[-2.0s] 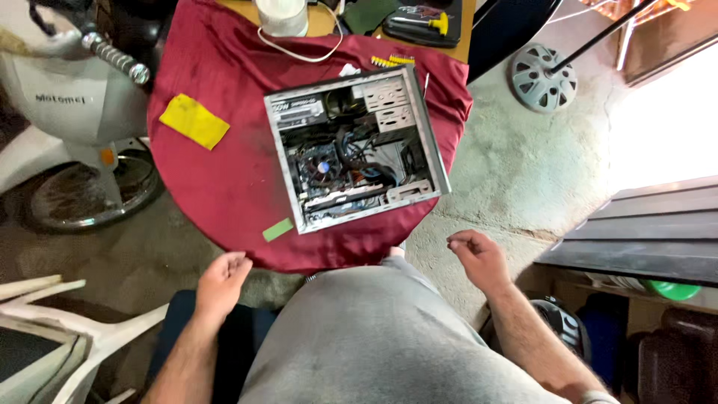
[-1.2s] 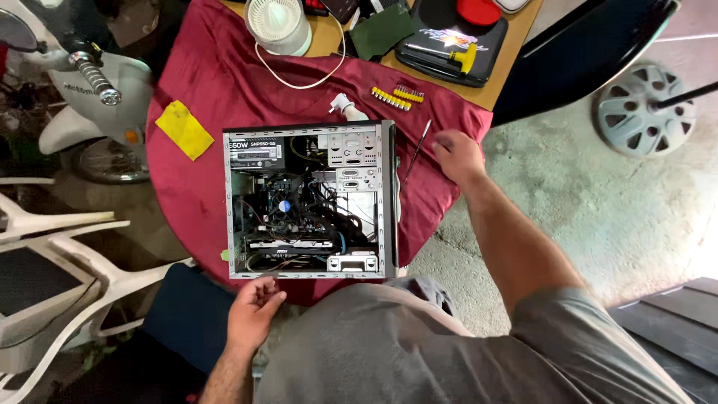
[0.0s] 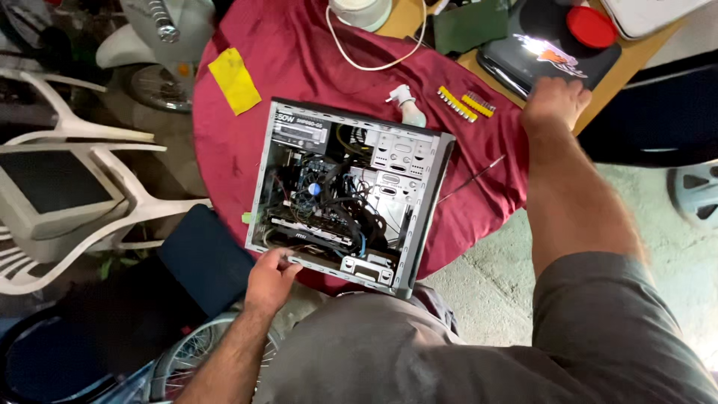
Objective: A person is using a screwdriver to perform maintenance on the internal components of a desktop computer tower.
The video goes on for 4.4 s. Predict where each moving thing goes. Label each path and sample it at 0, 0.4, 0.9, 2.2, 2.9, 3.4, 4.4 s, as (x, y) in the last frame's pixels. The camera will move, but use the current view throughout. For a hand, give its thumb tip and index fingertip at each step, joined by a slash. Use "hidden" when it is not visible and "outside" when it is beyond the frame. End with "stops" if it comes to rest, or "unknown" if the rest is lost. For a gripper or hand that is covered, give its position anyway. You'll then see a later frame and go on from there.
yellow T-handle screwdriver: (521, 89) (521, 89) (529, 98) (192, 191) (201, 192) (204, 185) (209, 194)
left hand: (298, 266)/(292, 256) (302, 264)/(295, 254) (299, 265)/(294, 254) (185, 188)/(188, 169) (200, 190)/(200, 171) (201, 183)/(204, 170) (206, 192)/(210, 177)
right hand: (539, 98)/(537, 96) (533, 106)/(540, 102) (528, 109)/(536, 111) (254, 229)/(272, 204) (230, 216)/(239, 198) (253, 214)/(258, 202) (262, 202)/(264, 201)

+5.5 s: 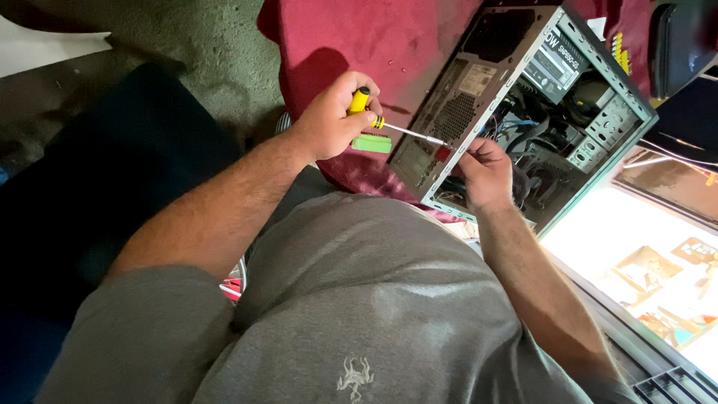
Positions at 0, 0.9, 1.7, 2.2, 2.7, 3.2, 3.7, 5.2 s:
yellow T-handle screwdriver: (384, 123) (418, 125) (473, 147) (479, 160) (485, 183) (448, 159) (494, 187) (470, 129)
left hand: (371, 116)/(375, 97) (391, 117)/(381, 115) (377, 111)/(382, 96) (383, 94)/(370, 56) (379, 115)/(381, 115) (365, 87)/(370, 77) (351, 142)/(364, 83) (368, 109)/(346, 90)

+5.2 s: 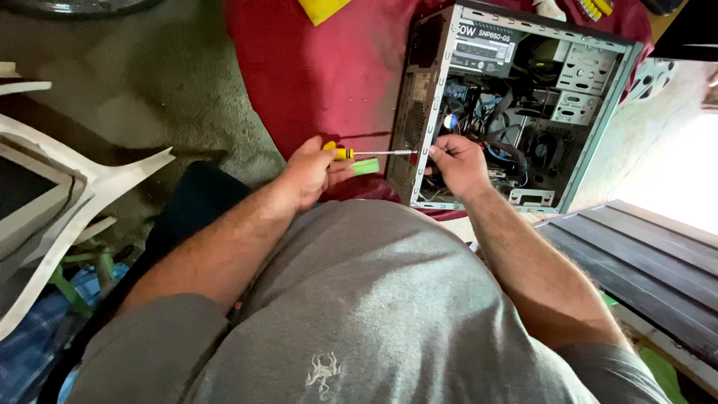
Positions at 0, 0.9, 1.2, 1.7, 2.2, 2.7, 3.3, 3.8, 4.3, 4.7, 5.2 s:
yellow T-handle screwdriver: (357, 154) (360, 151) (340, 137) (341, 139) (348, 137) (334, 127) stops
left hand: (336, 148)/(321, 137) (341, 154)/(342, 160) (329, 147)/(325, 145) (337, 142)/(333, 126) (345, 126)/(328, 109) (391, 99)/(390, 104) (384, 97)/(383, 103) (353, 90)/(361, 92) (353, 104)/(361, 101) (388, 104)/(383, 107) (395, 100)/(392, 103)

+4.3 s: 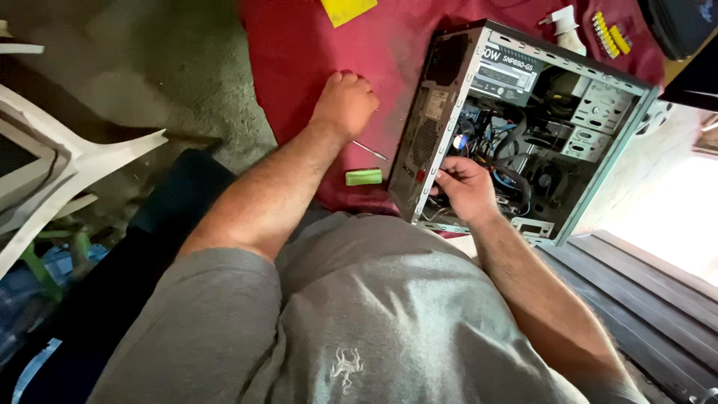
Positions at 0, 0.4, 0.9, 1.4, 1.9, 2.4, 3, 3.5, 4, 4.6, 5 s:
left hand: (360, 111)/(369, 109) (396, 116)/(390, 118) (403, 112)/(400, 115) (402, 110)/(401, 108) (395, 116)/(400, 120) (364, 112)/(378, 90) (405, 109)/(401, 116) (415, 119)/(416, 116) (418, 119)/(418, 118) (407, 118)/(405, 114) (404, 121)/(402, 117)
right hand: (432, 172)/(431, 170) (433, 171)/(434, 167) (441, 162)/(439, 168) (429, 162)/(440, 149) (430, 165)/(430, 154) (423, 163)/(419, 156) (429, 166)/(433, 155) (432, 167)/(432, 152) (436, 166)/(436, 153) (437, 140)/(431, 139) (433, 131)/(427, 117)

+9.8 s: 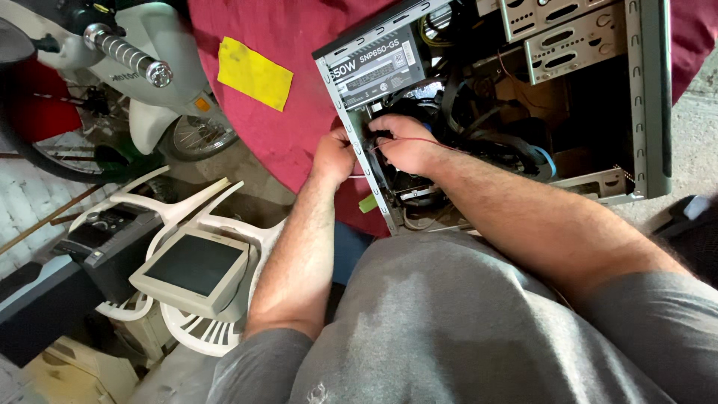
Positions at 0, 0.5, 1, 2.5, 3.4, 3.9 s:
yellow T-handle screwdriver: (356, 176) (356, 176) (356, 176) (356, 177) (333, 155) (329, 154)
left hand: (362, 146)/(364, 144) (367, 143)/(367, 140) (372, 140)/(372, 133) (335, 192)/(324, 172) (303, 173)/(303, 158) (301, 172)/(299, 158)
right hand: (380, 141)/(369, 133) (380, 140)/(372, 131) (379, 136)/(377, 131) (364, 150)/(359, 152) (391, 140)/(387, 137) (391, 141)/(387, 138)

